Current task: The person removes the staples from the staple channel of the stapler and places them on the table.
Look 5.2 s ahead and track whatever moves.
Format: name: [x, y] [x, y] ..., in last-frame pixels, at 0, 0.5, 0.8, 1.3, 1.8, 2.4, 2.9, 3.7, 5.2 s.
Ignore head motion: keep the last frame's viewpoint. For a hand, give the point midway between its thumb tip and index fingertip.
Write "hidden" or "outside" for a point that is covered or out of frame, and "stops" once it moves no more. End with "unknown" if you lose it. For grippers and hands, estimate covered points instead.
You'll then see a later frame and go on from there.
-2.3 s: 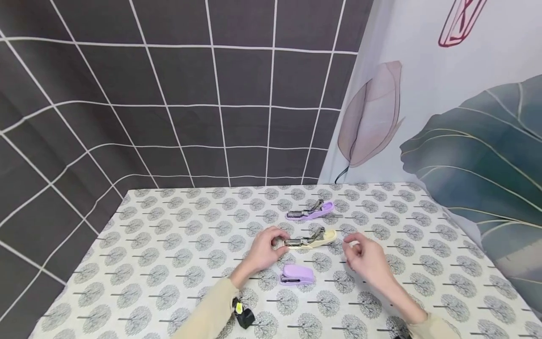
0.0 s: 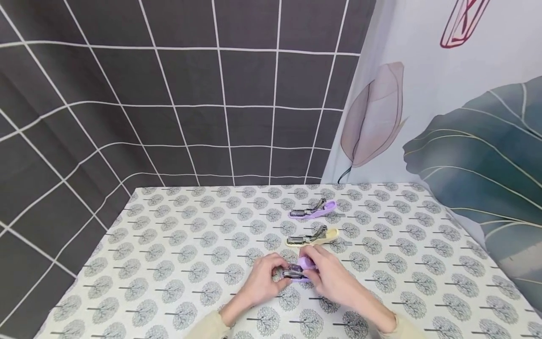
purple stapler: [299, 270] [302, 271] [304, 271] [305, 272] [307, 271] [310, 273] [311, 272] [312, 273] [316, 268]
right hand: [307, 269] [314, 268] [318, 269] [322, 268] [325, 271] [330, 273] [334, 275] [335, 265] [300, 279]

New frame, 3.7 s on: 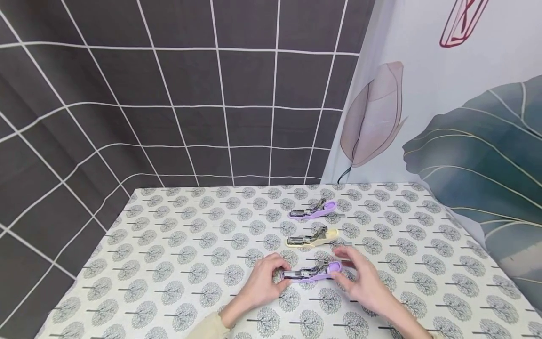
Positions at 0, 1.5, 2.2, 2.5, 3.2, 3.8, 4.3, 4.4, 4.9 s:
purple stapler: [312, 273] [316, 269] [319, 268] stops
right hand: [335, 265] [300, 279] [295, 279] [294, 279] [296, 280] [295, 274] stops

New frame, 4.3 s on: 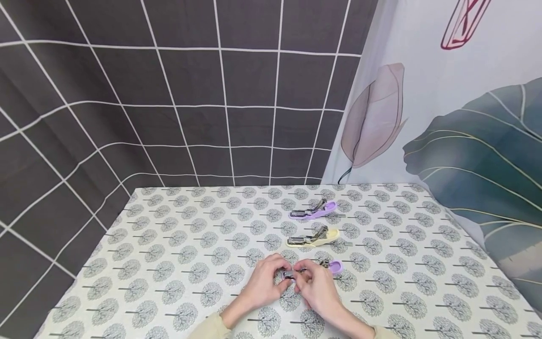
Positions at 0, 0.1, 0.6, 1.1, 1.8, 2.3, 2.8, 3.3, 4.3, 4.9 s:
purple stapler: [323, 266] [322, 266] [322, 266] [302, 274] [301, 275] [304, 275] [311, 274] stops
silver strip of staples: [290, 273] [289, 273] [293, 272] [296, 270] [299, 268] [308, 267] [322, 263] [338, 258] [354, 263] [356, 268]
right hand: [297, 275] [297, 275] [300, 275] [303, 274] [308, 272] [314, 270] [329, 265] [347, 260] [363, 266] [364, 271]

